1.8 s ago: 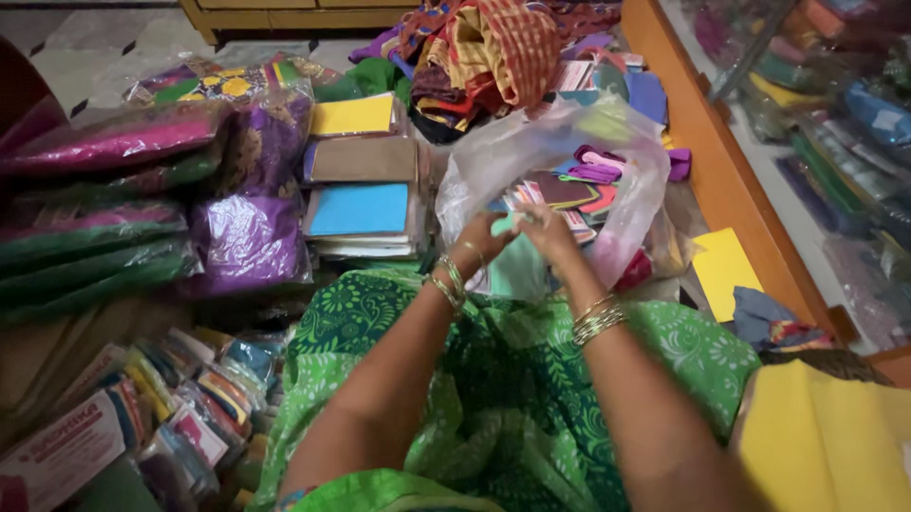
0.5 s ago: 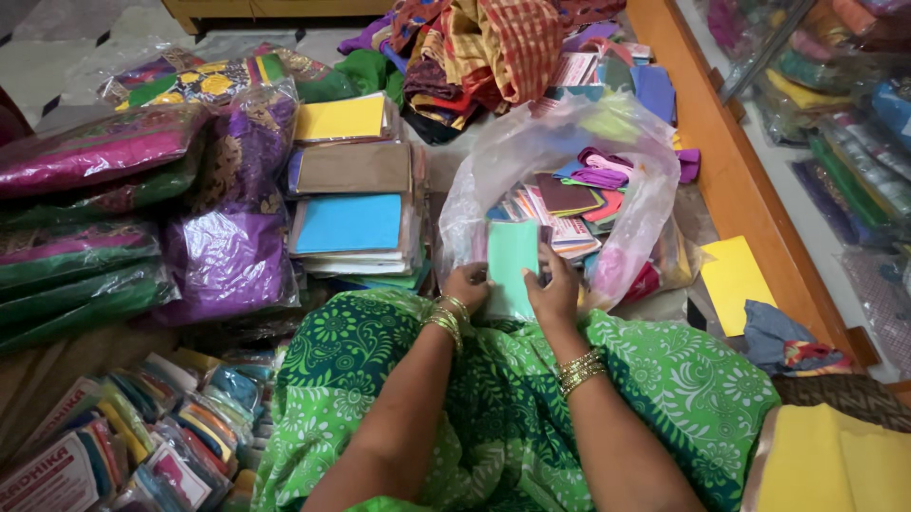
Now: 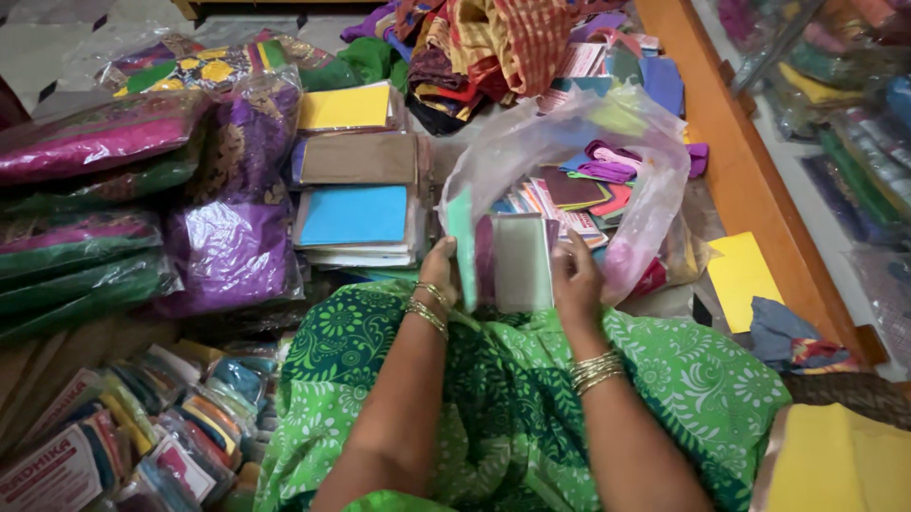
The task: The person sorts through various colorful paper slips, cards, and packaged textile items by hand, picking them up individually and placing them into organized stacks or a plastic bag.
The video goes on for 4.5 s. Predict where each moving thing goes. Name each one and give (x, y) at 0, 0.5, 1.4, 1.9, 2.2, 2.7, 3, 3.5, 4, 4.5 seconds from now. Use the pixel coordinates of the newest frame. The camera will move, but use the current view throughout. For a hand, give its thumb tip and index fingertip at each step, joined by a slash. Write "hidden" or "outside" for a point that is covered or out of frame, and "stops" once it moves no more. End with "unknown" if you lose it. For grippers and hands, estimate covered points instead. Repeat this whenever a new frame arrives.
mint green cloth packet stack: (461, 249) (454, 262) (452, 265) (463, 266) (459, 263) (457, 268) (463, 263) (464, 263) (461, 264) (455, 261)
pale green cloth packet: (521, 263) (518, 263) (460, 266) hidden hidden hidden hidden hidden hidden hidden
tan cloth packet: hidden hidden (528, 260) (524, 257) (524, 251) (463, 271) (470, 263) (472, 263) (471, 264) hidden
dark purple cloth packet: hidden hidden hidden hidden hidden (519, 258) (522, 255) (518, 251) (533, 239) (450, 213)
left hand: (451, 239)/(463, 234) (445, 236)/(476, 247) (429, 239)/(459, 228) (436, 237)/(485, 250) (426, 232)/(471, 230) (428, 234)/(457, 226) (433, 232)/(482, 242) (433, 232)/(481, 240) (428, 232)/(475, 236) (420, 226)/(465, 224)
right hand: (558, 251)/(569, 232) (518, 297)/(554, 253) (473, 278)/(471, 252) (522, 300)/(549, 249) (526, 263)/(540, 248) (469, 290)/(473, 259) (534, 270)/(564, 239) (544, 266)/(557, 247) (553, 256)/(560, 246) (468, 239)/(460, 210)

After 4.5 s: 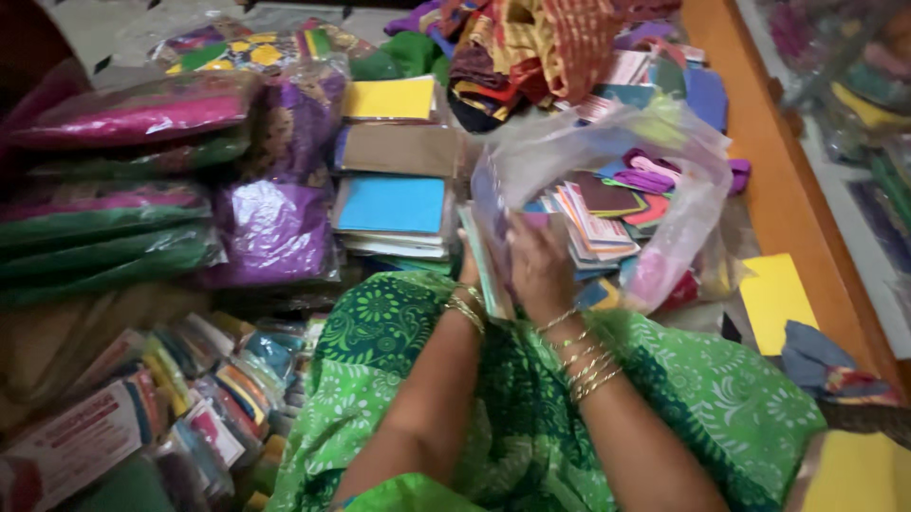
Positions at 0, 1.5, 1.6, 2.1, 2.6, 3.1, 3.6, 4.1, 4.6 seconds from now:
mint green cloth packet stack: (484, 262) (488, 260) (486, 258) (479, 259) (500, 255) (490, 255) (491, 258) (490, 242) (520, 192)
tan cloth packet: hidden (492, 257) (491, 255) (489, 258) (511, 255) hidden hidden hidden hidden
dark purple cloth packet: (491, 213) (392, 199) stops
pink cloth packet: (535, 223) (535, 223) (535, 223) (525, 239) (566, 231) (510, 240) (507, 254) hidden hidden
olive brown cloth packet: hidden (545, 243) (545, 243) (545, 243) (545, 243) (545, 243) (537, 244) (546, 228) (567, 178)
left hand: (453, 225)/(496, 226) (453, 226)/(504, 237) (452, 227)/(504, 236) (452, 225)/(500, 236) (490, 218)/(520, 234) (477, 216)/(503, 211) (469, 226)/(506, 237) (463, 215)/(515, 239) (491, 155)/(528, 155)
right hand: (508, 241)/(504, 211) (570, 258)/(564, 254) (562, 256)/(559, 251) (533, 259)/(559, 231) (568, 241)/(579, 229) (512, 251)/(513, 233) (544, 280)/(563, 230) (557, 231)/(572, 225) (571, 181)/(586, 154)

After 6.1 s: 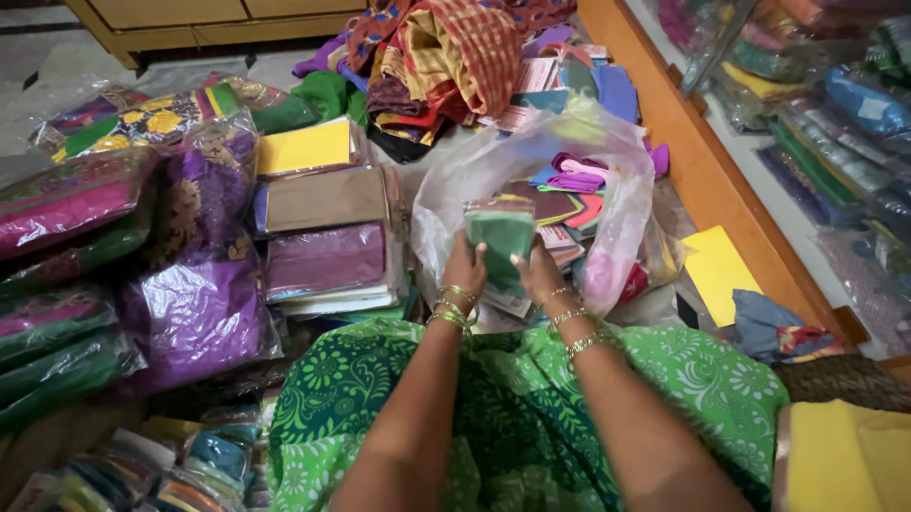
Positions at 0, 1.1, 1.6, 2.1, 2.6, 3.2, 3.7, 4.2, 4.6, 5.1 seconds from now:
mint green cloth packet stack: (501, 247) (319, 191) (313, 193) (303, 187) stops
stack of pink-and-white Radhika label packets: (558, 245) (558, 245) (558, 245) (558, 245) (558, 245) (516, 233) (480, 271) (480, 274) (483, 282) (479, 264)
left hand: (484, 240)/(469, 231) (276, 211)/(261, 202) (322, 213)/(292, 190) (506, 255)/(501, 248) (457, 225)/(485, 235) (458, 226)/(488, 236) (460, 258)/(466, 252) stops
right hand: (511, 255)/(522, 228) (370, 181)/(380, 188) (369, 167)/(376, 164) (508, 273)/(504, 267) (516, 258)/(530, 243) (521, 245)/(526, 252) (514, 256)/(527, 230) (527, 260)/(527, 262) (515, 281)/(526, 255) (477, 298)/(483, 297)

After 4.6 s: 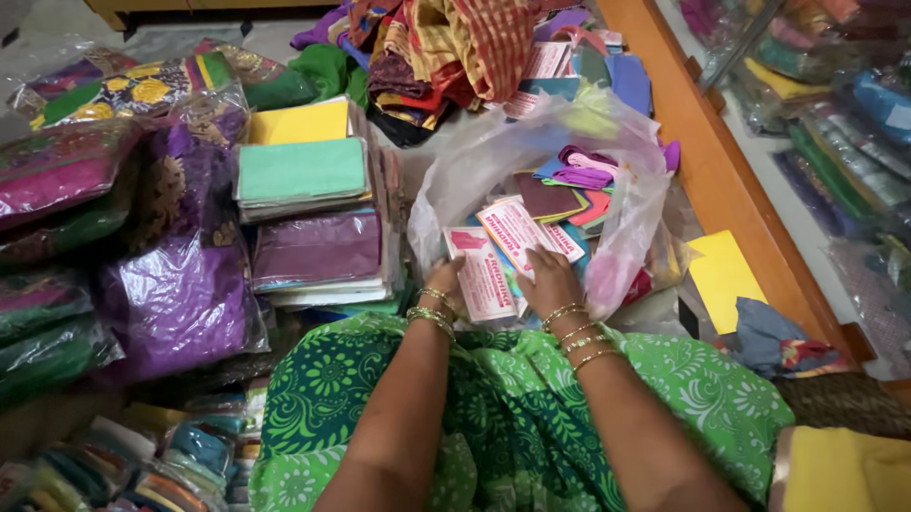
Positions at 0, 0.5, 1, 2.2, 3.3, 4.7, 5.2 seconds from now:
stack of pink-and-white Radhika label packets: (480, 273) (477, 254) (477, 258) (476, 254) (490, 233) (455, 255) (462, 261)
left hand: (462, 257)/(464, 253) (460, 253)/(469, 248) (461, 251)/(460, 246) (467, 253)/(462, 247) (491, 268)/(495, 242) (464, 250)/(466, 245) (470, 257)/(462, 251)
right hand: (517, 278)/(530, 251) (478, 295)/(484, 294) (535, 258)/(542, 242) (498, 287)/(507, 281) (500, 252)/(509, 229) (498, 283)/(491, 267) (524, 263)/(526, 245)

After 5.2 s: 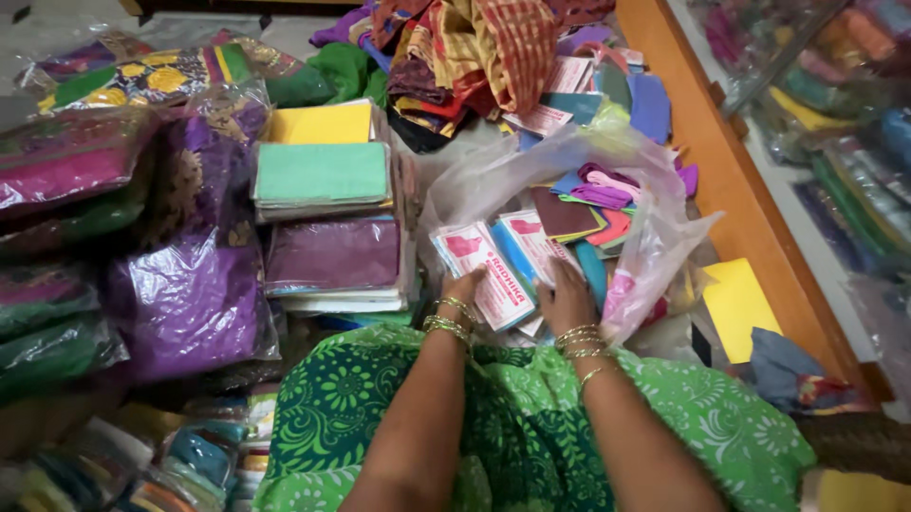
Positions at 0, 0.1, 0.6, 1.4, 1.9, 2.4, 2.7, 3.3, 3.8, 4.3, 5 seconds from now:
blue cloth packet with Radhika label: hidden hidden hidden hidden hidden hidden hidden (518, 254) (522, 251) (560, 238) (517, 246)
left hand: (485, 267)/(477, 260) (486, 266)/(479, 259) (483, 265)/(478, 257) (481, 261)/(473, 254) (482, 263)/(475, 258) (482, 262)/(475, 257) (480, 259)/(471, 251) (478, 260)/(471, 256) (477, 261)/(469, 255) (472, 264)/(467, 257) (469, 249)/(468, 256)
right hand: (543, 278)/(546, 259) (536, 282)/(561, 258) (564, 272)/(564, 273) (530, 273)/(531, 262) (531, 278)/(545, 253) (525, 276)/(525, 275) (524, 287)/(536, 253) (543, 266)/(548, 253) (529, 275)/(525, 267) (569, 260)/(569, 263) (540, 273)/(544, 245)

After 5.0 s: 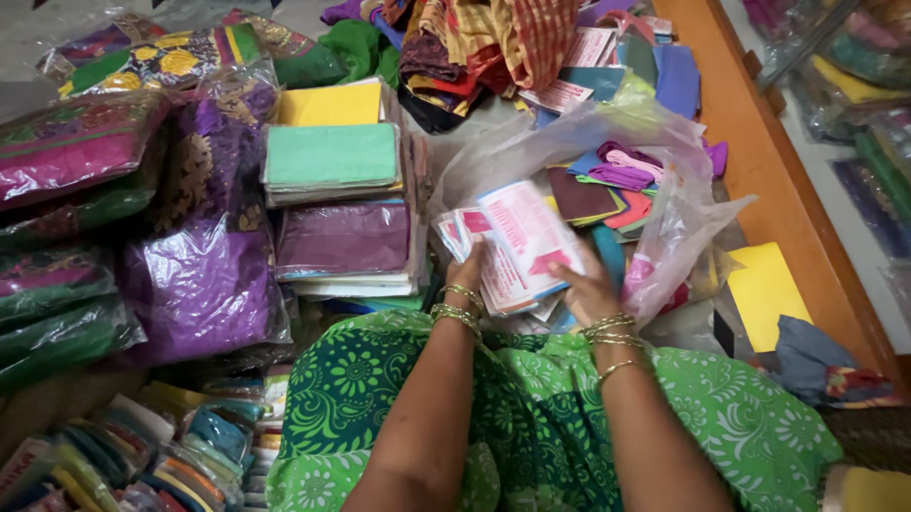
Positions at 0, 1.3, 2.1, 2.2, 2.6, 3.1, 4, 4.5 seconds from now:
stack of pink-and-white Radhika label packets: (498, 256) (554, 242) (475, 136) (426, 88) (332, 82) (326, 80) (326, 93) (313, 95)
left hand: (482, 240)/(482, 247) (545, 282)/(541, 234) (469, 147)/(449, 129) (382, 115)/(386, 103) (190, 139)/(226, 112) (155, 157)/(181, 113) (407, 180)/(349, 131) (384, 167)/(360, 132)
right hand: (555, 264)/(559, 235) (545, 275)/(542, 257) (515, 170)/(522, 149) (479, 116)/(488, 94) (384, 77)/(389, 65) (374, 74)/(381, 63) (368, 86)/(369, 81) (467, 81)/(443, 85)

